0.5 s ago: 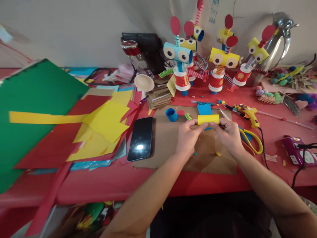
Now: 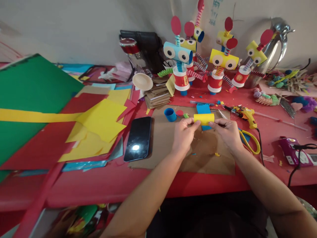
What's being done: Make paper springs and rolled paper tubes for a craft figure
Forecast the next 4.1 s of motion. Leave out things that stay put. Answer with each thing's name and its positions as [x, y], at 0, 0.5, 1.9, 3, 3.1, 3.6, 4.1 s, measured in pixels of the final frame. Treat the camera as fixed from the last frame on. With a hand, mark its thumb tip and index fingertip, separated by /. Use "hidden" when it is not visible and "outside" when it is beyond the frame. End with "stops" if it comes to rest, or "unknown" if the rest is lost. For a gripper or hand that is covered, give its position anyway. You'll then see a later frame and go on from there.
left hand: [202, 120]/[201, 124] [195, 112]/[195, 116] [201, 113]/[198, 117] [202, 124]/[199, 124] [202, 124]/[201, 124] [200, 121]/[199, 125] [204, 116]/[200, 120]
right hand: [207, 121]/[211, 128] [211, 119]/[212, 123] [207, 125]/[211, 128] [204, 124]/[206, 129] [204, 125]/[206, 128] [208, 119]/[213, 130] [208, 123]/[210, 122]

